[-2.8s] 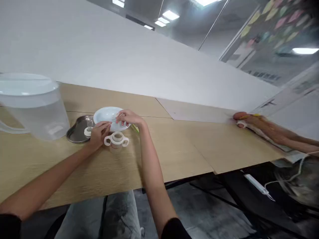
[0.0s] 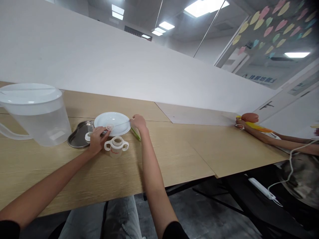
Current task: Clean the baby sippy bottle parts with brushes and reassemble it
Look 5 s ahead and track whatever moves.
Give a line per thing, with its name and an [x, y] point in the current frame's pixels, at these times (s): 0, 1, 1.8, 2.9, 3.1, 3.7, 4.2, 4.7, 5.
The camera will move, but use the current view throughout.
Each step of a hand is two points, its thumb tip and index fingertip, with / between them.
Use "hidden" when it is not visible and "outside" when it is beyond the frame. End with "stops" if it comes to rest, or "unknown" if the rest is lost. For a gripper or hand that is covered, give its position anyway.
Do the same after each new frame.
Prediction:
thin wire straw brush: [121, 124] [117, 119] [114, 120] [109, 124] [109, 124] hidden hidden hidden [106, 125]
left hand: [109, 131]/[109, 131] [109, 130]/[108, 134] stops
right hand: [131, 120]/[132, 119] [131, 106]/[121, 104] [125, 109]/[114, 109] [113, 118]/[103, 120] [115, 119]/[104, 121] [117, 126]/[110, 129] [112, 126]/[106, 128] [110, 126]/[106, 127] [111, 119]/[104, 122]

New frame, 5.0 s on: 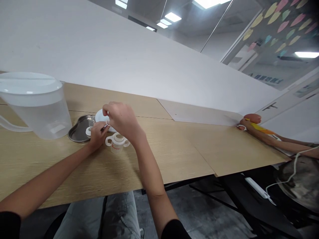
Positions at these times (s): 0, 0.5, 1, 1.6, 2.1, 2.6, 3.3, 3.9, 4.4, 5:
thin wire straw brush: [107, 119] [114, 116] [125, 102] [122, 119] [119, 120] [116, 121] hidden hidden hidden [120, 119]
left hand: [109, 125]/[107, 130] [110, 125]/[109, 128] [110, 125]/[110, 127] [111, 125]/[110, 127] [109, 125]/[109, 128] [108, 124]/[111, 121] [108, 124]/[111, 122] [109, 125]/[108, 128] [110, 125]/[107, 123] [110, 125]/[109, 124]
right hand: [112, 114]/[105, 117] [124, 107]/[115, 112] [137, 94]/[133, 92] [134, 115]/[132, 112] [110, 125]/[108, 123] [119, 122]/[118, 123] [117, 126]/[116, 125] [110, 118]/[112, 120] [112, 123]/[108, 124] [128, 112]/[125, 111]

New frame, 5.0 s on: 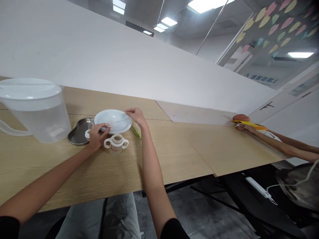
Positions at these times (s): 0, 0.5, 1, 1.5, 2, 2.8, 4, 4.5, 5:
thin wire straw brush: [120, 121] [121, 122] [121, 123] [115, 103] [120, 113] [116, 115] [110, 120] [109, 121] hidden
right hand: [127, 115]/[124, 114] [132, 118]/[130, 117] [132, 122]/[131, 120] [130, 97]/[128, 97] [131, 90]/[124, 90] [120, 97]/[113, 96] [110, 112]/[108, 117] [110, 116]/[106, 118] [111, 119]/[107, 120]

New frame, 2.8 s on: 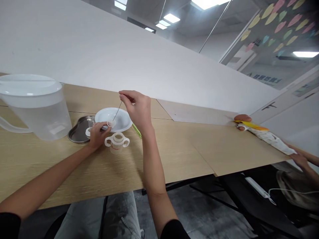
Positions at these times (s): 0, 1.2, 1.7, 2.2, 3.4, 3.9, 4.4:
thin wire straw brush: [117, 113] [111, 118] [109, 119] hidden hidden [113, 119] [116, 103]
right hand: [121, 95]/[114, 94] [111, 110]/[109, 115] [111, 114]/[107, 116] [111, 117]/[108, 118] [110, 113]/[98, 111] [119, 109]/[107, 106] [131, 91]/[123, 90]

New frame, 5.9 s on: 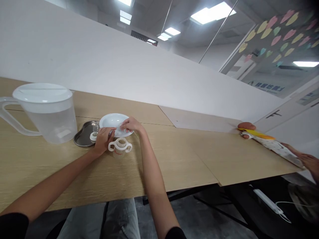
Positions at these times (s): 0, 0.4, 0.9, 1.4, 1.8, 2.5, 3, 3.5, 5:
clear silicone bottle nipple: [112, 131] [113, 132] [116, 127] [120, 118] [114, 124] [116, 129] [114, 128] [126, 122] [130, 129]
left hand: [115, 131]/[116, 130] [114, 131]/[116, 131] [114, 132]/[116, 129] [113, 131]/[114, 125] [113, 130]/[113, 126] [115, 132]/[115, 131] [110, 132]/[111, 129] [95, 130]/[96, 129] [100, 133]/[98, 133]
right hand: [121, 129]/[121, 129] [118, 134]/[118, 131] [115, 128]/[112, 128] [118, 119]/[118, 119] [115, 126]/[113, 125] [121, 127]/[119, 126] [112, 131]/[113, 124] [124, 123]/[127, 119] [126, 130]/[129, 124]

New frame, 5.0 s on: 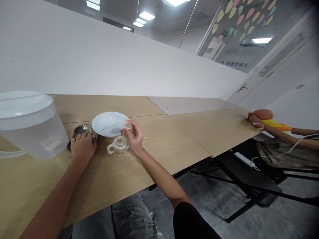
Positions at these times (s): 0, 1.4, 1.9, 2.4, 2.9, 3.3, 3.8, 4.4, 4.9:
clear silicone bottle nipple: [127, 126] [125, 141] [114, 141] [116, 145] [118, 146] [122, 139] [124, 134] [121, 138] [122, 137]
white screw collar ring: hidden [102, 132] [113, 141] [114, 146] [117, 147] [120, 138] [123, 137] [120, 140] [121, 139]
left hand: [94, 137]/[92, 138] [97, 136]/[98, 131] [106, 140]/[109, 137] [106, 140]/[108, 138] [110, 146]/[114, 144] [111, 144]/[115, 134] [121, 146]/[115, 128] stops
right hand: [123, 128]/[125, 121] [118, 145]/[116, 130] [106, 149]/[107, 136] [103, 151]/[110, 139] [105, 151]/[114, 141] [114, 140]/[118, 131] [125, 134]/[122, 132] [122, 137]/[116, 133] [121, 139]/[123, 124]

